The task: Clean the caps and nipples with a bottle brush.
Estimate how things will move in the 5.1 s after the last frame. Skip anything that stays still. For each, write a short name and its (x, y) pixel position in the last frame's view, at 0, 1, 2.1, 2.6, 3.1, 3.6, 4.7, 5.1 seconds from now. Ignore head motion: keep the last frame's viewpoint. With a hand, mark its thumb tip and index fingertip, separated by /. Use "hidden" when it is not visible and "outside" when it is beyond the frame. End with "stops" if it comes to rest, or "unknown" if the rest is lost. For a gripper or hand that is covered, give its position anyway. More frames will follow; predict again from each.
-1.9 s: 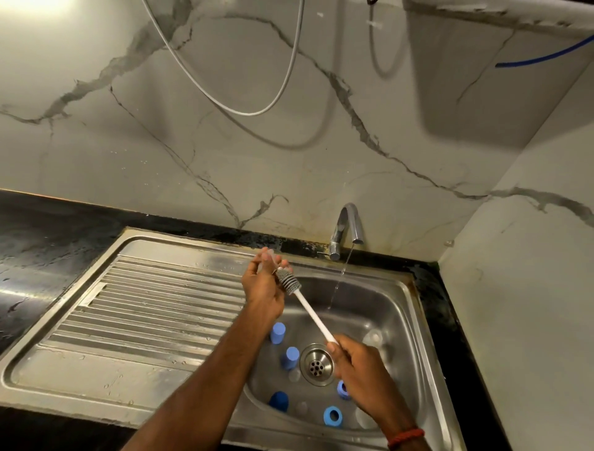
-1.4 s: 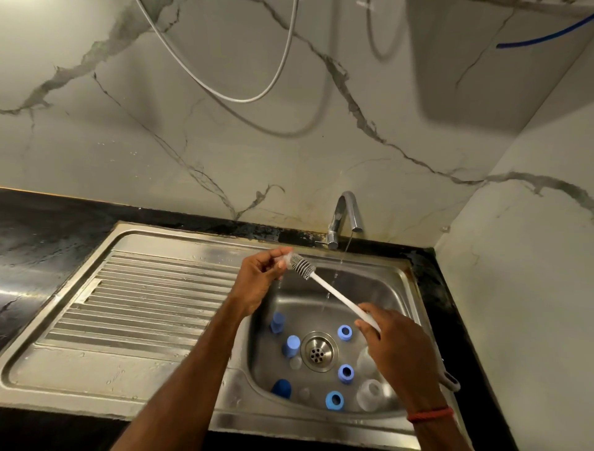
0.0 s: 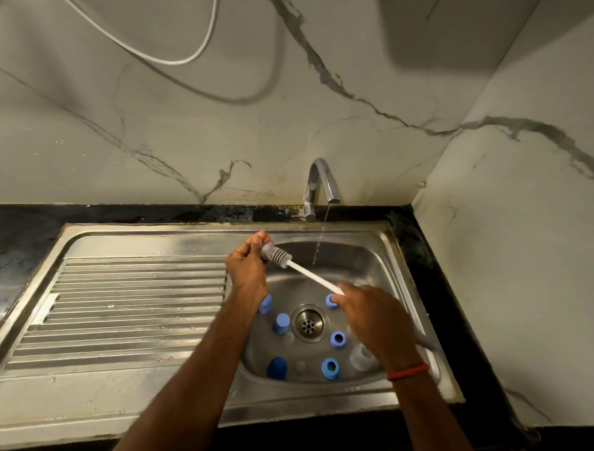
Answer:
white and grey bottle brush: (339, 292) (364, 283) (366, 284) (364, 283) (373, 291) (357, 289) (358, 295) (354, 297)
clear bottle nipple: (265, 248) (296, 281) (287, 293) stops
periwinkle blue screw ring: (332, 301) (332, 301) (332, 301) (327, 283) (320, 259) (297, 251) (287, 251) (265, 246)
left hand: (257, 239)/(262, 235) (299, 283)/(299, 276) (326, 300)/(331, 288) (322, 296)/(323, 289) (319, 263)/(317, 263) (289, 249)/(302, 248) (278, 246)/(288, 247) (269, 247)/(267, 240)
right hand: (337, 296)/(342, 298) (363, 284)/(359, 273) (364, 287)/(363, 276) (362, 285)/(361, 274) (372, 293)/(368, 281) (358, 308)/(356, 292) (358, 296)/(360, 300) (357, 300)/(355, 304)

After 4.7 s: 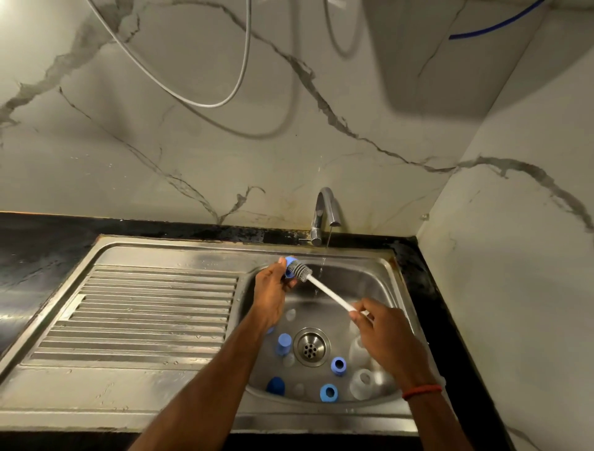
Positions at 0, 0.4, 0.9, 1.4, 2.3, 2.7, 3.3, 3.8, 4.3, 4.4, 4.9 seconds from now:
white and grey bottle brush: (352, 311) (348, 311) (334, 314) (344, 300) (344, 305) (339, 307) (346, 292) (341, 308) (343, 306) (343, 303) (346, 296)
periwinkle blue screw ring: (290, 267) (270, 260) (278, 264) (294, 268) (279, 261) (278, 264) (282, 249) (284, 254) (271, 256) (272, 256) (283, 250)
left hand: (282, 262)/(292, 265) (273, 262)/(273, 256) (287, 275)/(282, 254) (298, 280)/(293, 257) (278, 257)/(279, 255) (270, 260)/(281, 259) (273, 245)/(287, 245) (277, 248)/(289, 250) (265, 249)/(278, 254) (267, 250)/(278, 252) (281, 251)/(286, 246)
right hand: (352, 311)/(354, 316) (350, 314)/(348, 318) (334, 317)/(330, 308) (344, 303)/(342, 293) (345, 307)/(339, 306) (335, 318)/(338, 306) (345, 291)/(344, 288) (336, 308)/(336, 305) (337, 317)/(336, 295) (341, 315)/(341, 294) (349, 302)/(344, 291)

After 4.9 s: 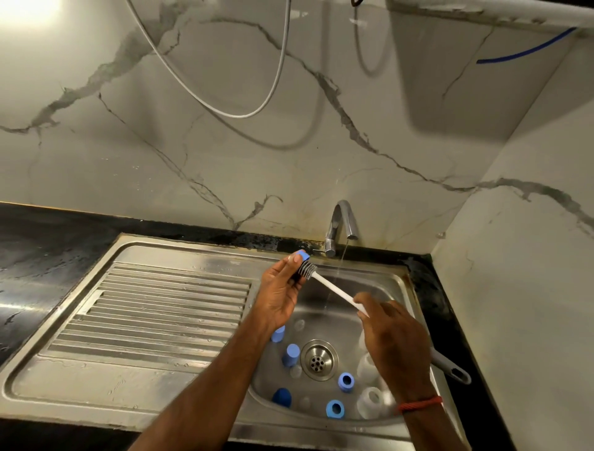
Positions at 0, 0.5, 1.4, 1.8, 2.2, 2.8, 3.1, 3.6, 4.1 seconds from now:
white and grey bottle brush: (363, 310) (348, 308) (346, 303) (366, 311) (350, 318) (366, 309) (353, 306) (365, 318) (402, 333)
periwinkle blue screw ring: (302, 259) (303, 260) (305, 259) (294, 260) (296, 261) (294, 258) (312, 267) (313, 270) (337, 294)
left hand: (299, 260)/(304, 256) (296, 261)/(304, 259) (302, 262)/(307, 259) (288, 258)/(295, 261) (290, 260)/(298, 264) (302, 267)/(293, 251) (314, 282)/(311, 259) (320, 284)/(312, 265) (338, 302)/(330, 292)
right hand: (365, 316)/(360, 304) (343, 309)/(342, 312) (345, 300)/(344, 314) (358, 306)/(362, 295) (344, 316)/(343, 317) (362, 310)/(360, 322) (349, 305)/(349, 319) (362, 318)/(363, 332) (399, 336)/(391, 322)

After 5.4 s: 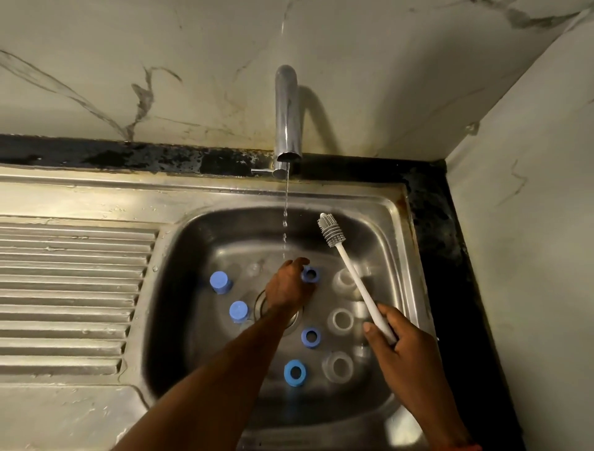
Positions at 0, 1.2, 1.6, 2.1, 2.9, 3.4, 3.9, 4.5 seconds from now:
white and grey bottle brush: (378, 318) (330, 314) (254, 337) (235, 372) (226, 382) (205, 382) (219, 372) (258, 343)
periwinkle blue bottle cap: (221, 283) (226, 253) (207, 250) (176, 246) (158, 245) (129, 229) (134, 222) (160, 257)
left hand: (313, 283)/(307, 260) (217, 237)/(224, 233) (168, 231)/(201, 228) (137, 215)/(170, 212) (137, 220)/(153, 221) (69, 228)/(152, 237) (94, 204)/(143, 226) (144, 239)/(138, 242)
right hand: (365, 321)/(368, 302) (326, 320)/(318, 299) (249, 350)/(247, 322) (229, 383)/(223, 358) (222, 389)/(215, 396) (200, 387)/(194, 401) (208, 381)/(205, 341) (248, 368)/(239, 332)

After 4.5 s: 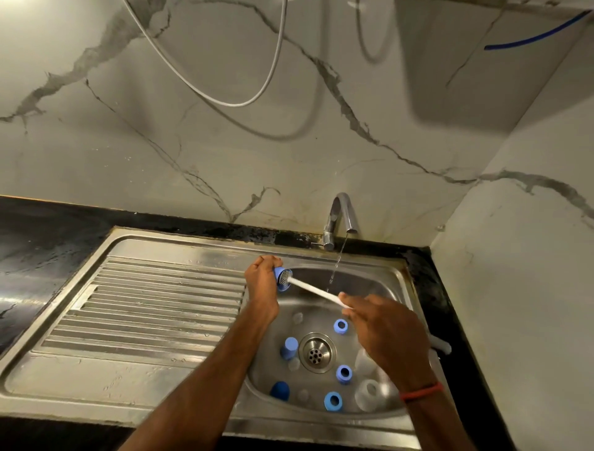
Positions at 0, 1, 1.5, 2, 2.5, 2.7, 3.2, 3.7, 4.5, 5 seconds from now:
white and grey bottle brush: (348, 305) (385, 305) (370, 311) (347, 309) (352, 314) (362, 316) (359, 324) (354, 317) (371, 322) (429, 337)
periwinkle blue bottle cap: (280, 278) (269, 266) (281, 275) (287, 273) (289, 273) (270, 275) (281, 282) (276, 274) (299, 283) (313, 282)
left hand: (278, 266)/(281, 265) (263, 256)/(269, 260) (273, 256)/(279, 265) (280, 256)/(281, 259) (279, 257)/(282, 263) (261, 265)/(265, 269) (271, 264)/(279, 265) (268, 259)/(277, 266) (294, 261)/(300, 264) (312, 263)/(315, 259)
right hand: (343, 318)/(339, 301) (383, 306)/(381, 308) (365, 312)/(362, 303) (343, 309)/(339, 303) (347, 314)/(349, 317) (360, 316)/(359, 319) (354, 325)/(355, 316) (351, 329)/(354, 315) (368, 318)/(368, 328) (422, 339)/(421, 347)

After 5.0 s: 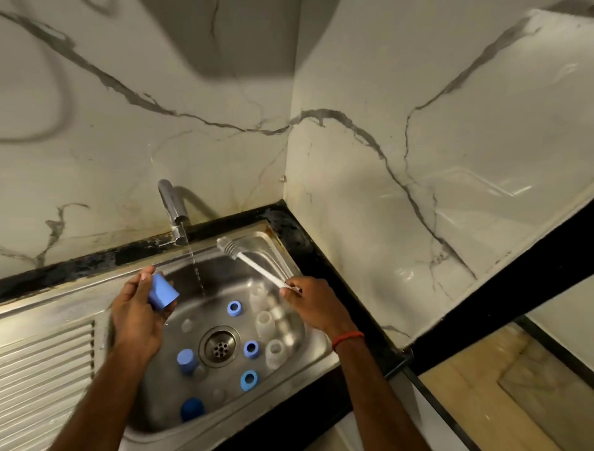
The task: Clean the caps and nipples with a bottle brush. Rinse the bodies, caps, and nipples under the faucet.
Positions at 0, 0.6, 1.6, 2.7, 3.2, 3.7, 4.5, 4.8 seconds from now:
white and grey bottle brush: (283, 285) (335, 286) (338, 283) (342, 288) stops
periwinkle blue bottle cap: (162, 291) (206, 289) (164, 313) (165, 335) hidden hidden hidden (163, 332)
left hand: (149, 272)/(154, 266) (201, 272)/(205, 267) (172, 314)/(165, 304) (165, 338)/(163, 325) (197, 316)/(186, 289) (198, 309)/(170, 276) (216, 308)/(202, 282) (216, 332)/(213, 303)
right hand: (282, 289)/(286, 296) (344, 299)/(330, 283) (337, 301)/(337, 290) (238, 298)/(235, 282) (185, 296)/(184, 289) (157, 320)/(175, 301) (164, 315)/(181, 304) (219, 310)/(235, 310)

